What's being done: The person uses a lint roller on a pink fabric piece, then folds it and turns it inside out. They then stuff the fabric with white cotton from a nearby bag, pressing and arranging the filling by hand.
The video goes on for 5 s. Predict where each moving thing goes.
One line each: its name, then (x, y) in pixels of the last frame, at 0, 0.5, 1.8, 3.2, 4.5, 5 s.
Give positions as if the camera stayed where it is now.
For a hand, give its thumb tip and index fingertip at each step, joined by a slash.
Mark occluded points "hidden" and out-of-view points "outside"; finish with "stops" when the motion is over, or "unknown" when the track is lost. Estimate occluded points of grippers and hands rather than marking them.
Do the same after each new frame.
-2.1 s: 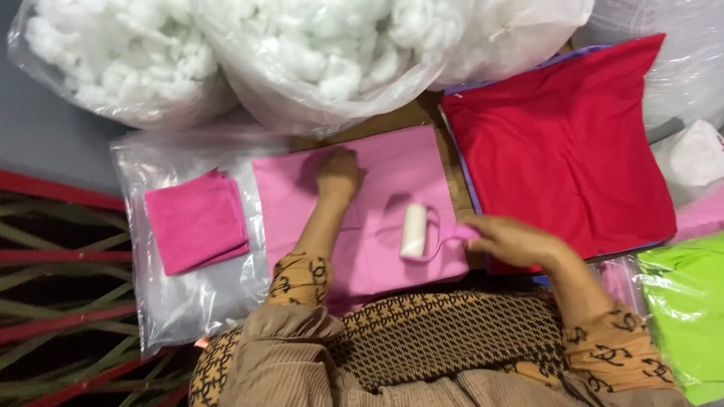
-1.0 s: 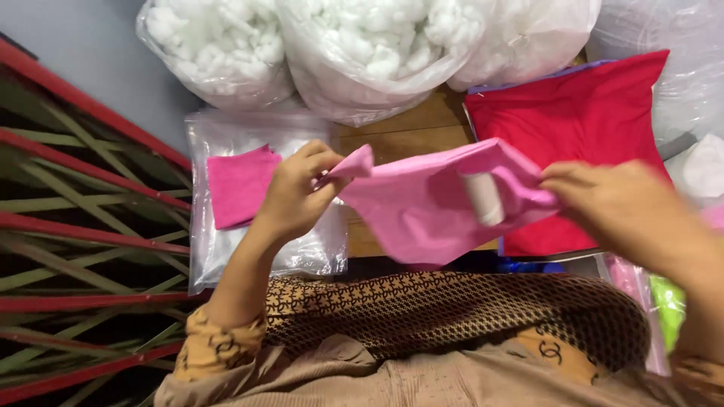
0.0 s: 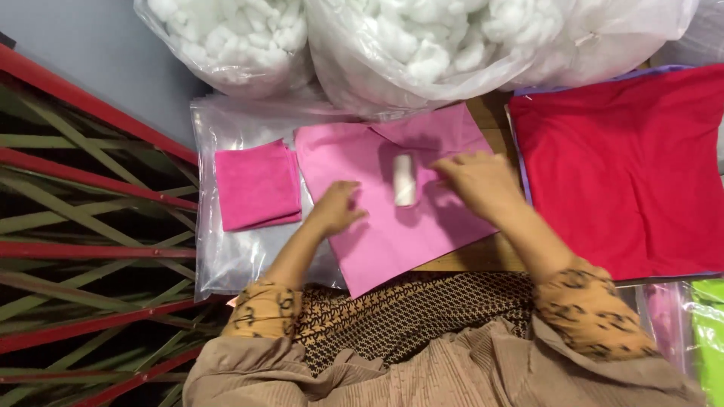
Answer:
light pink fabric cover: (390, 198) (399, 195) (394, 192) (401, 188) (409, 197) (429, 212)
pink-handled lint roller: (416, 180) (468, 193) (417, 200) (505, 226) (470, 197) (483, 198)
left hand: (364, 212)/(362, 185) (363, 256)/(357, 210) (360, 247)/(352, 200) (353, 245)/(339, 195) (406, 152)/(406, 147) (365, 181)/(383, 178)
right hand: (442, 184)/(435, 171) (497, 195)/(494, 184) (434, 196)/(430, 186) (517, 229)/(528, 220) (494, 229)/(494, 205) (531, 230)/(519, 200)

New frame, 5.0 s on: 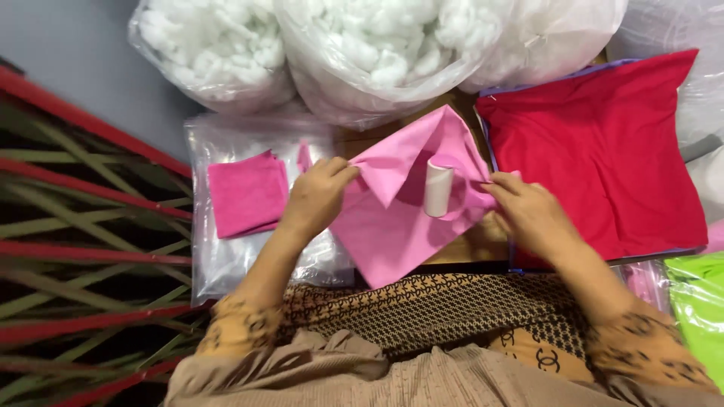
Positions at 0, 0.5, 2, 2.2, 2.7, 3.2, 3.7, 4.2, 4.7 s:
light pink fabric cover: (402, 203) (373, 202) (362, 186) (368, 184) (371, 186) (364, 185) (372, 188) stops
pink-handled lint roller: (452, 189) (471, 148) (390, 199) (385, 213) (372, 247) (397, 235) (444, 218) (471, 201) (459, 179)
left hand: (340, 179)/(355, 175) (254, 188)/(256, 163) (336, 250)/(328, 223) (334, 258)/(329, 223) (333, 264)/(328, 221) (336, 263)/(332, 215) (334, 264)/(328, 214) (339, 263)/(330, 218) (348, 245)/(345, 200)
right hand: (498, 215)/(485, 188) (539, 156)/(520, 126) (419, 199)/(409, 187) (410, 213)/(401, 203) (400, 246)/(387, 237) (417, 259)/(417, 225) (475, 221)/(467, 203) (499, 201)/(492, 187) (487, 176)/(475, 165)

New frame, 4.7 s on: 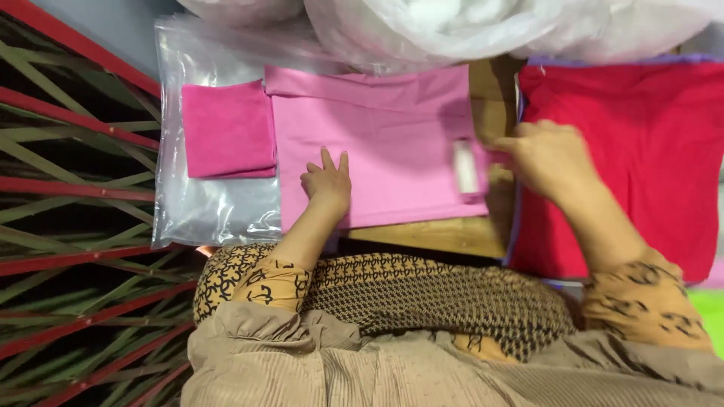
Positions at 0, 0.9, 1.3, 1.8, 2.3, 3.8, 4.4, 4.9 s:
pink-handled lint roller: (476, 165) (463, 192) (502, 143) (490, 106) (483, 110) stops
left hand: (336, 210)/(341, 158) (347, 205)/(340, 152) (387, 213)/(384, 200) (364, 201)/(365, 196) (364, 199)/(374, 186) (334, 218)/(332, 213) (380, 208)/(378, 180) (376, 203)/(374, 184)
right hand: (509, 168)/(499, 153) (481, 199)/(470, 180) (520, 177)/(523, 149) (491, 151)/(504, 125) (440, 184)/(441, 175) (461, 161)/(465, 157) (382, 199)/(382, 185) (391, 195)/(392, 189)

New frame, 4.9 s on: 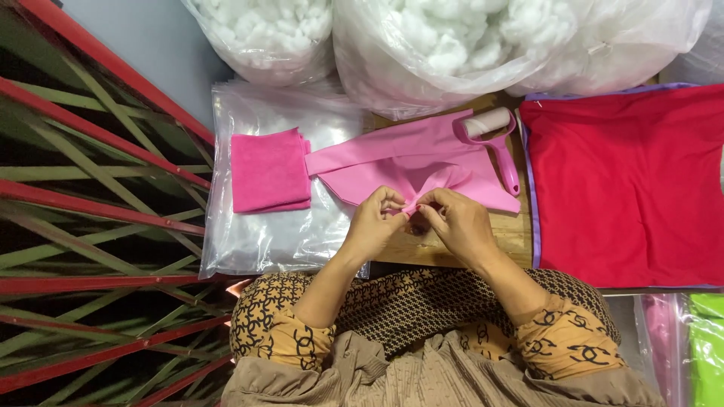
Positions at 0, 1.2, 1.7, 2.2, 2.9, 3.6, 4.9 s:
light pink fabric cover: (413, 164) (405, 164) (407, 164) (407, 179) (408, 172) (426, 174) (453, 195)
left hand: (406, 220)/(403, 204) (363, 205)/(370, 201) (337, 202)/(343, 204) (353, 224)/(355, 224) (351, 210)/(359, 207) (342, 177)/(339, 134) (411, 213)/(402, 188)
right hand: (420, 210)/(421, 206) (460, 186)/(459, 182) (520, 183)/(521, 181) (484, 224)/(482, 217) (480, 191)/(487, 189) (514, 195)/(511, 166) (545, 171)/(540, 172)

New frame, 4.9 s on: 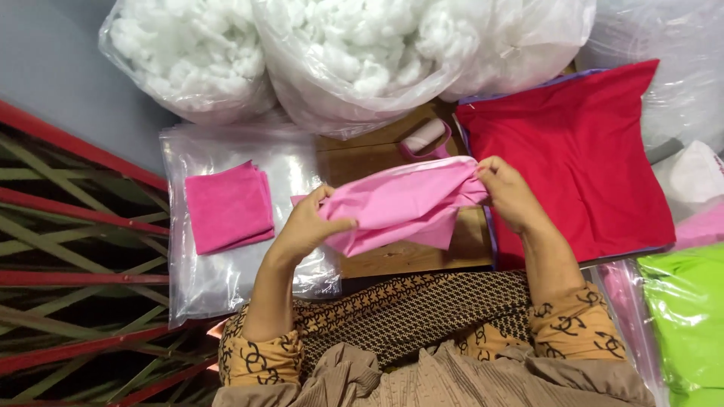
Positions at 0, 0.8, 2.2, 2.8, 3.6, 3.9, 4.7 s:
light pink fabric cover: (402, 206) (415, 199) (404, 191) (415, 190) (413, 204) (428, 202) (417, 215)
left hand: (361, 230)/(350, 207) (346, 185)/(352, 176) (323, 179)/(323, 168) (320, 211)/(335, 206) (337, 220)/(338, 201) (365, 224)/(374, 228) (367, 233)/(377, 196)
right hand: (483, 169)/(479, 171) (498, 191)/(480, 181) (480, 190)/(478, 163) (493, 163)/(489, 152) (492, 192)/(477, 176) (493, 178)/(495, 167) (483, 192)/(482, 179)

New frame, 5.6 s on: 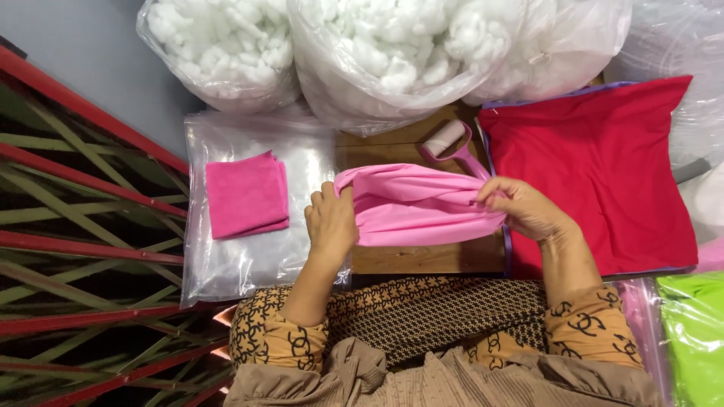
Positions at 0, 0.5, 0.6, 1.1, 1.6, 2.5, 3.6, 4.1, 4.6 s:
light pink fabric cover: (416, 206) (433, 208) (430, 204) (424, 202) (430, 207) (417, 216) (416, 220) (416, 221) (425, 221)
left hand: (348, 225)/(347, 198) (377, 223)/(389, 180) (357, 209)/(377, 181) (342, 218)/(343, 204) (363, 214)/(381, 189) (356, 231)/(360, 224) (373, 240)/(374, 235) (352, 226)/(346, 217) (365, 227)/(365, 228)
right hand: (486, 203)/(482, 198) (495, 213)/(496, 190) (498, 212)/(501, 197) (512, 195)/(511, 197) (496, 212)/(499, 193) (463, 212)/(461, 200) (455, 231)/(468, 224) (475, 212)/(479, 203) (491, 191)/(486, 191)

